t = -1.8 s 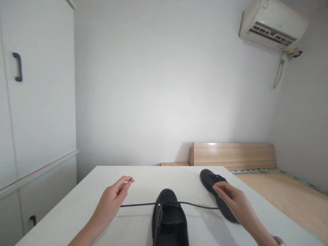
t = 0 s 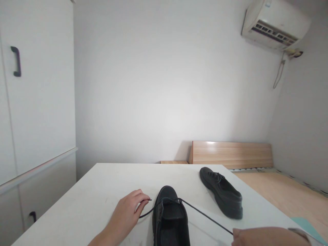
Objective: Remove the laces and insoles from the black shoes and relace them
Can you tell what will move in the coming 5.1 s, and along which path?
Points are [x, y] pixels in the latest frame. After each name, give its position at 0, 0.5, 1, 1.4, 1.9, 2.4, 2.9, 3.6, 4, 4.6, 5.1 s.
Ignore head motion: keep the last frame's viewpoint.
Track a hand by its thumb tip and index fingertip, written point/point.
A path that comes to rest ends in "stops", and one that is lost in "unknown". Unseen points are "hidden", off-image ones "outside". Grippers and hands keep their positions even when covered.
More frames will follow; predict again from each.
black shoelace: [171, 200] [171, 200] [171, 199] [171, 199] [170, 199] [167, 199] [162, 199] [162, 200] [162, 200] [163, 203] [163, 198]
left hand: [147, 200]/[151, 204] [154, 205]/[157, 210] [154, 205]/[159, 209] [154, 206]/[159, 209] [156, 206]/[160, 209] [152, 206]/[158, 210] [146, 209]/[152, 214] [147, 208]/[153, 214] [152, 209]/[155, 210] [148, 210]/[157, 212] [157, 168]/[160, 175]

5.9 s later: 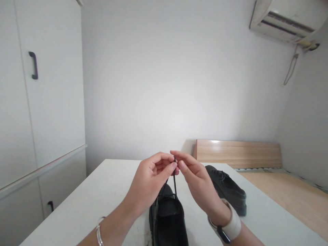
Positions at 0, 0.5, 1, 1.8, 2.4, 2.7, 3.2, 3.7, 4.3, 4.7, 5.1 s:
black shoelace: [174, 191] [167, 193] [166, 198] [167, 197] [169, 199] [169, 200] [170, 199] [169, 201] [166, 204] stops
left hand: [178, 163]/[178, 164] [154, 155]/[151, 162] [133, 180]/[132, 182] [154, 205]/[158, 213] [158, 208]/[164, 211] [159, 201]/[165, 203] [168, 173]/[168, 177] [175, 180]/[174, 182] [136, 187]/[138, 193] [148, 212]/[150, 218] [155, 214]/[157, 220]
right hand: [178, 161]/[173, 157] [186, 159]/[187, 164] [210, 177]/[207, 178] [180, 202]/[178, 207] [182, 208]/[172, 211] [178, 200]/[171, 205] [176, 178]/[174, 183] [172, 181]/[173, 182] [204, 187]/[202, 189] [187, 204]/[183, 209] [181, 210]/[179, 216]

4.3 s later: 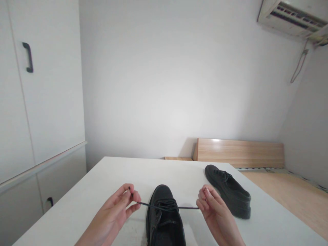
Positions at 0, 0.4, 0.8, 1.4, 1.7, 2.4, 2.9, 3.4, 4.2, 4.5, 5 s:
black shoelace: [166, 206] [167, 206] [167, 207] [169, 206] [168, 207] [170, 211] [169, 200] [165, 204] [167, 207] [167, 209] [167, 210]
left hand: [133, 188]/[136, 193] [147, 214]/[149, 220] [154, 216]/[156, 223] [156, 222]/[166, 218] [152, 220]/[162, 225] [177, 193]/[173, 199] [169, 198]/[170, 199] [163, 198]/[166, 198] [164, 207]/[160, 211] [156, 209]/[164, 217] [161, 218]/[157, 219]
right hand: [208, 189]/[204, 191] [189, 207]/[184, 212] [182, 212]/[179, 219] [183, 225]/[170, 217] [185, 221]/[173, 220] [169, 189]/[170, 194] [166, 206]/[165, 195] [162, 198]/[165, 199] [172, 204]/[169, 210] [166, 202]/[165, 211] [177, 204]/[181, 209]

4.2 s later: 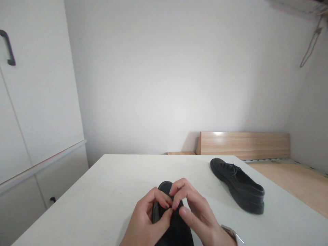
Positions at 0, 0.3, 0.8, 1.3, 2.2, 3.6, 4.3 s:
black shoelace: [172, 208] [173, 210] [173, 211] [174, 212] [176, 207] [176, 215] [176, 213]
left hand: [169, 208]/[165, 212] [160, 210]/[170, 219] [166, 222]/[161, 223] [179, 214]/[176, 219] [169, 210]/[169, 212] [166, 210]/[176, 216] [167, 213]/[176, 218]
right hand: [179, 206]/[175, 212] [171, 203]/[170, 212] [184, 204]/[189, 209] [173, 215]/[179, 218] [181, 202]/[180, 206] [172, 207]/[175, 217] [174, 211]/[176, 214]

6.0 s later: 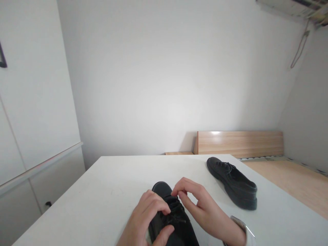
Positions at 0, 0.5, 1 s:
black leather shoe: [174, 219] [173, 218] [201, 193]
left hand: [168, 223]/[169, 218] [161, 208]/[164, 219] [161, 209]/[162, 221]

